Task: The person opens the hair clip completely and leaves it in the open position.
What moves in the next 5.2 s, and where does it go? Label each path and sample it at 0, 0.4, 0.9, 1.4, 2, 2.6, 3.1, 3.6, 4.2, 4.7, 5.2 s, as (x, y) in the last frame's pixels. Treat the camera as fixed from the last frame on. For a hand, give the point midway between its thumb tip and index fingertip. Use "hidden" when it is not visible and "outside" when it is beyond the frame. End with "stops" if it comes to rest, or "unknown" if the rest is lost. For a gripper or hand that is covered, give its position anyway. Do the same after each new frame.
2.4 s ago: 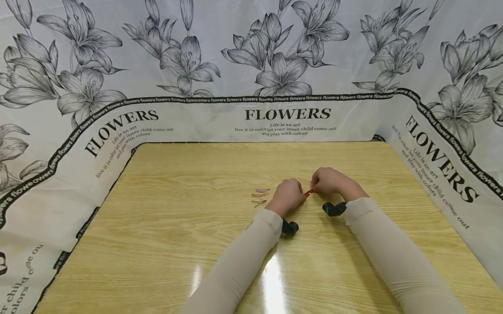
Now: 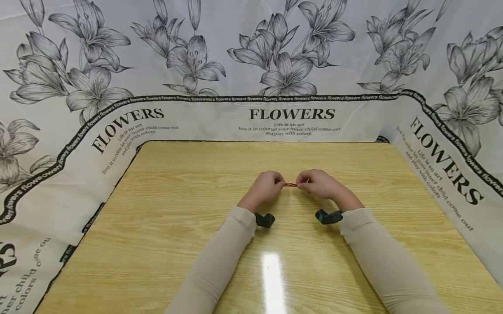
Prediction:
red snap hair clip: (290, 184) (283, 182) (275, 180) (270, 182) stops
left hand: (292, 184) (284, 182) (276, 180) (271, 182) stops
right hand: (305, 185) (297, 185) (289, 183) (284, 183) stops

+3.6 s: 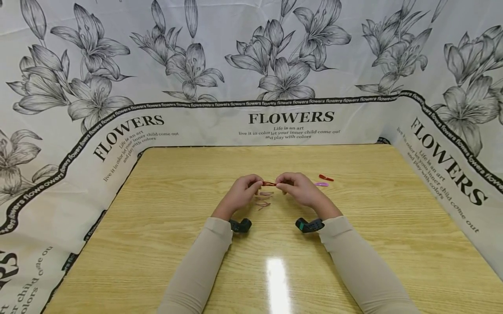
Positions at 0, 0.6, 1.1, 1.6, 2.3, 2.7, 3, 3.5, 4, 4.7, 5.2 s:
red snap hair clip: (269, 184) (269, 184) (269, 185) (268, 186) (265, 190) (263, 193) (262, 194) (259, 199) (256, 203) (255, 206) (254, 207)
left hand: (271, 183) (271, 183) (271, 183) (271, 184) (268, 188) (265, 191) (264, 191) (262, 194) (259, 198) (258, 201) (259, 202)
right hand: (284, 184) (284, 185) (284, 185) (284, 186) (280, 189) (278, 193) (276, 194) (273, 200) (270, 204) (268, 210) (267, 211)

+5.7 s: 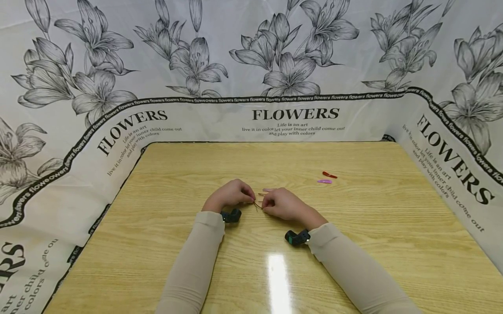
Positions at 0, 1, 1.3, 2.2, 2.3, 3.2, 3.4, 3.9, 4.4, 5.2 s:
left hand: (262, 199) (262, 199) (262, 200) (265, 195) (267, 194) (289, 187) (292, 186) (300, 185) (310, 185) (318, 185)
right hand: (271, 209) (271, 209) (271, 209) (272, 206) (272, 205) (291, 192) (296, 190) (306, 186) (318, 181) (329, 181)

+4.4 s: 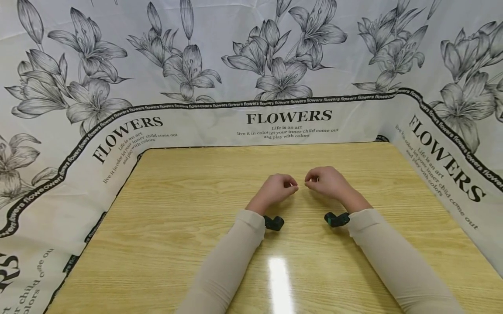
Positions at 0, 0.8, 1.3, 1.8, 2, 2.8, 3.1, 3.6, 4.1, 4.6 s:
left hand: (305, 187) (312, 187) (316, 184) (318, 186) stops
right hand: (313, 183) (324, 182) (329, 183) (331, 182) (332, 182) (332, 183) stops

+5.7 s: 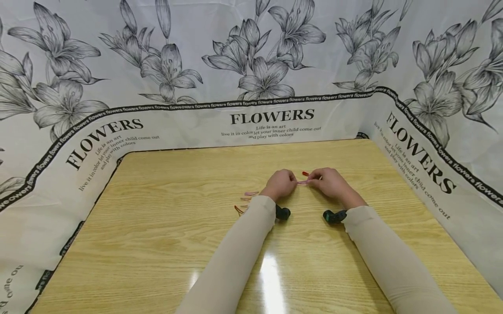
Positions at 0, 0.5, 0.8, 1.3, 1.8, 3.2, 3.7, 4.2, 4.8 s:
pink snap hair clip: (302, 182) (299, 181) (295, 178) (289, 176) (285, 175) (266, 173) (262, 175) (259, 179) (254, 181)
left hand: (302, 184) (300, 182) (296, 179) (291, 177) (285, 176) (268, 175) (263, 177) (261, 181) (257, 182)
right hand: (314, 181) (312, 180) (309, 177) (303, 175) (297, 174) (279, 173) (274, 175) (272, 179) (267, 181)

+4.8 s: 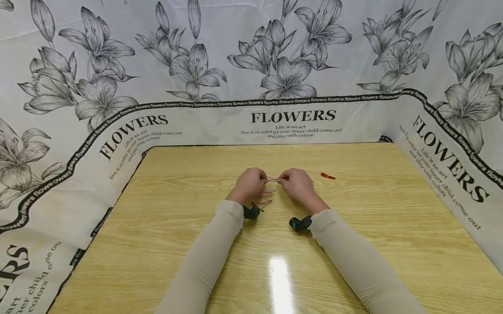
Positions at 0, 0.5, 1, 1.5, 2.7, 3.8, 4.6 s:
pink snap hair clip: (273, 180) (268, 181) (264, 184) (262, 185) (262, 187) (262, 187) hidden
left hand: (275, 181) (269, 182) (266, 185) (265, 188) (264, 190) (264, 187) (276, 182)
right hand: (285, 180) (281, 182) (277, 183) (275, 184) (275, 186) (276, 183) (286, 180)

